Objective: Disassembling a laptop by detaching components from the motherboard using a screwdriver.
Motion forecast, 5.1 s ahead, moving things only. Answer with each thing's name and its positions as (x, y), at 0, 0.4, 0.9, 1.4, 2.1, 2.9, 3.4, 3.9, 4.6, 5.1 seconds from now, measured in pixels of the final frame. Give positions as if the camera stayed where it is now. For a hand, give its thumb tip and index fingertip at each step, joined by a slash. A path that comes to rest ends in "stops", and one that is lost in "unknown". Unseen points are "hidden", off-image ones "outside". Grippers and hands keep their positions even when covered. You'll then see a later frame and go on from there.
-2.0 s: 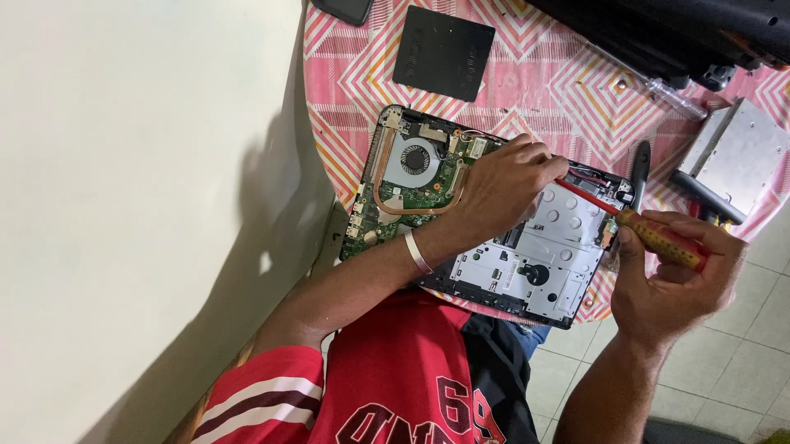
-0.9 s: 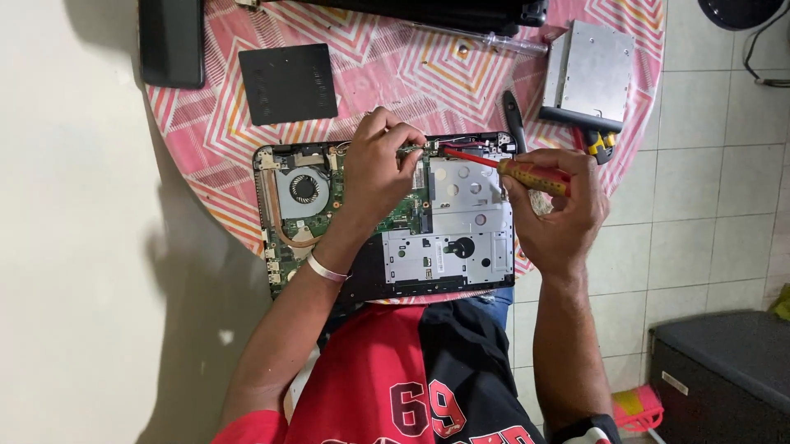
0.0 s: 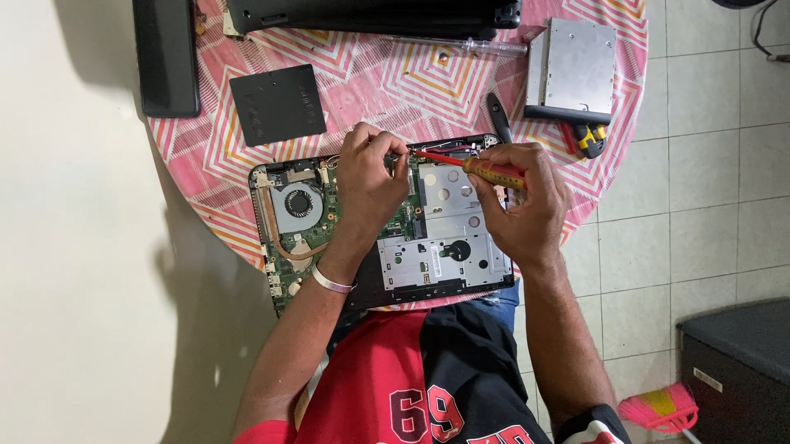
red and yellow screwdriver: (473, 165) (476, 166) (484, 163) (484, 166) (482, 164) (481, 166) (510, 187) (514, 200) (523, 189) (517, 189)
left hand: (402, 159)/(401, 158) (406, 161)/(406, 156) (404, 157)/(405, 157) (412, 155)/(410, 153) (409, 155)/(408, 149) (412, 171)/(416, 158) (334, 203)/(329, 196) (236, 272)/(225, 273) (237, 284)/(230, 282) (245, 300)/(238, 300)
right hand: (476, 171)/(495, 160) (481, 171)/(499, 159) (488, 167)/(511, 156) (487, 173)/(506, 161) (486, 170)/(504, 157) (482, 171)/(507, 155) (508, 197)/(556, 176) (521, 208)/(559, 193) (537, 199)/(562, 184) (527, 197)/(547, 184)

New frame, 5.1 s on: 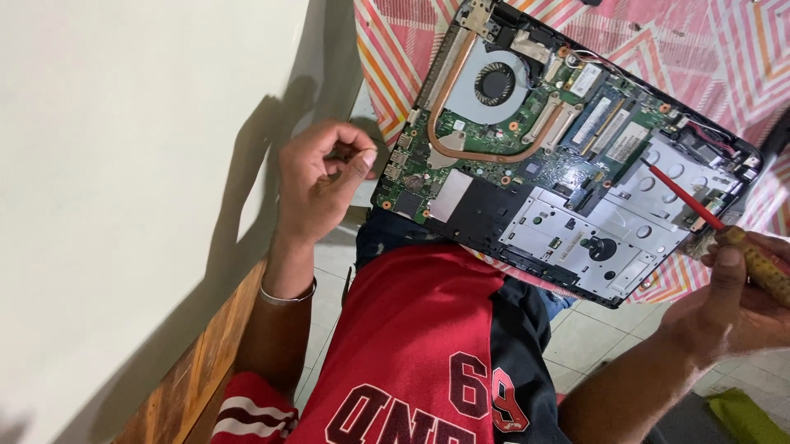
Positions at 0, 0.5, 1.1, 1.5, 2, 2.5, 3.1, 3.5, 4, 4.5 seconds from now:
red and yellow screwdriver: (728, 234) (706, 241) (692, 234) (685, 234) (684, 238) (676, 238) (680, 236) stops
left hand: (372, 157)/(369, 153) (407, 136)/(397, 135) (503, 93)/(505, 90) (461, 78)/(453, 74) (438, 83)/(424, 88) (409, 144)/(403, 140) (410, 147)/(395, 140) (414, 142)/(401, 133) (403, 144)/(405, 130) (414, 138)/(404, 127)
right hand: (731, 249)/(779, 256) (702, 250)/(745, 268) (697, 245)/(721, 255) (691, 243)/(717, 255) (694, 248)/(717, 259) (687, 245)/(709, 256) (691, 247)/(714, 257) (693, 249)/(716, 259) (691, 250)/(716, 261) (689, 254)/(713, 262)

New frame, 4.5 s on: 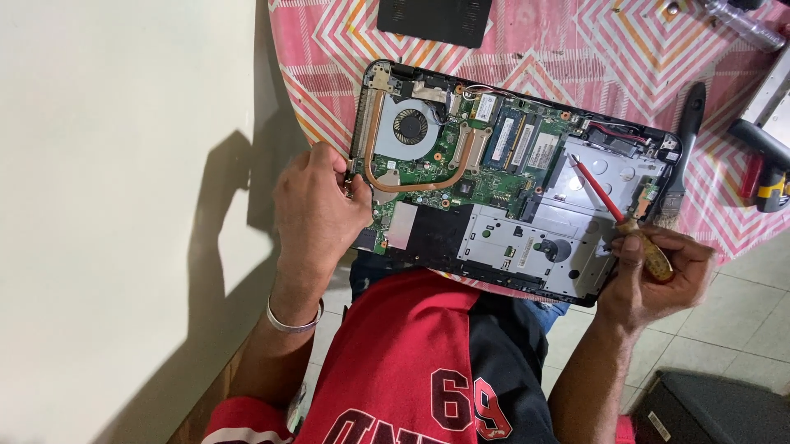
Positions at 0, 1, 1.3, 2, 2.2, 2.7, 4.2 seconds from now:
red and yellow screwdriver: (627, 227) (630, 227) (629, 225) (629, 216) (628, 207) (626, 203) (614, 201)
opened laptop with exposed motherboard: (501, 187) (501, 187) (501, 187) (501, 187) (501, 182) (504, 172) (486, 157)
left hand: (354, 180)/(340, 173) (340, 180)/(338, 170) (339, 184)/(342, 180) (342, 120)/(343, 113) (347, 102)/(346, 99) (358, 87)/(350, 89) (339, 4)/outside
right hand: (633, 238)/(663, 242) (634, 237)/(667, 241) (637, 234)/(667, 240) (635, 227)/(660, 232) (634, 218)/(661, 222) (629, 214)/(652, 214) (616, 218)/(632, 214)

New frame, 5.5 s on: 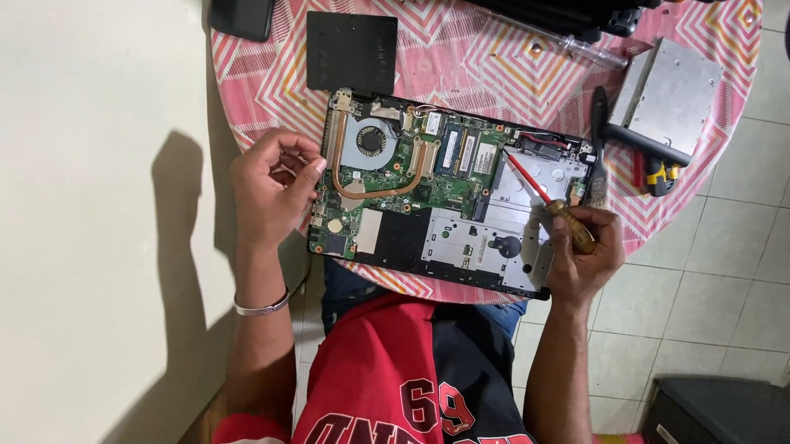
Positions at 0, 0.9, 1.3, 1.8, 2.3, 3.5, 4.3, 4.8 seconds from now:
red and yellow screwdriver: (555, 207) (494, 225) (342, 254) (340, 257) (332, 259) (329, 245) (275, 269) (292, 247)
left hand: (326, 164)/(314, 151) (294, 267)/(300, 260) (308, 249)/(316, 257) (318, 248)/(320, 257) (304, 252)/(306, 270) (307, 242)/(309, 257) (291, 222)/(300, 227) unknown
right hand: (558, 220)/(575, 215) (499, 241)/(505, 213) (334, 264)/(337, 245) (338, 261)/(334, 248) (330, 266)/(324, 229) (320, 252)/(317, 229) (296, 281)/(287, 266) unknown

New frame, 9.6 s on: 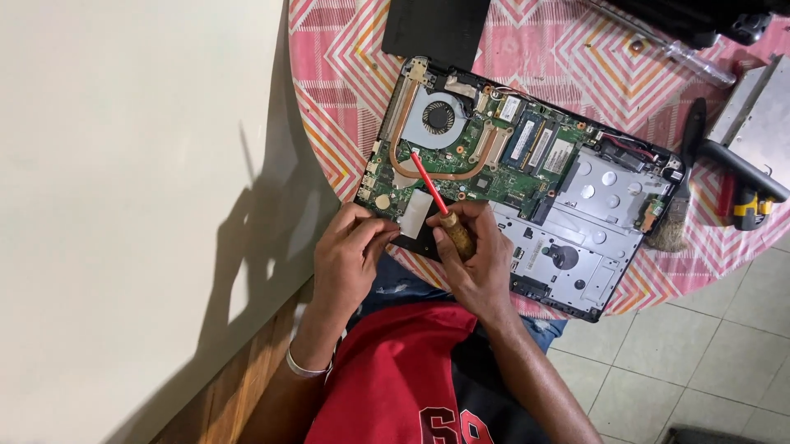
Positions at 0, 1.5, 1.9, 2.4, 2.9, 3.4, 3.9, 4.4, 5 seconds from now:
red and yellow screwdriver: (446, 215) (494, 226) (500, 226) (498, 228) (499, 226) (477, 254) (459, 259) (441, 270) (437, 276)
left hand: (397, 227)/(392, 232) (394, 227)/(396, 235) (401, 225)/(394, 226) (397, 232)/(387, 234) (404, 230)/(391, 235) (389, 236)/(397, 224) (395, 243)/(349, 192) stops
right hand: (439, 231)/(447, 214) (485, 242)/(495, 223) (492, 242)/(499, 223) (493, 244)/(499, 226) (494, 241)/(498, 223) (483, 276)/(497, 245) (467, 279)/(501, 259) (449, 292)/(475, 282) (448, 303)/(468, 292)

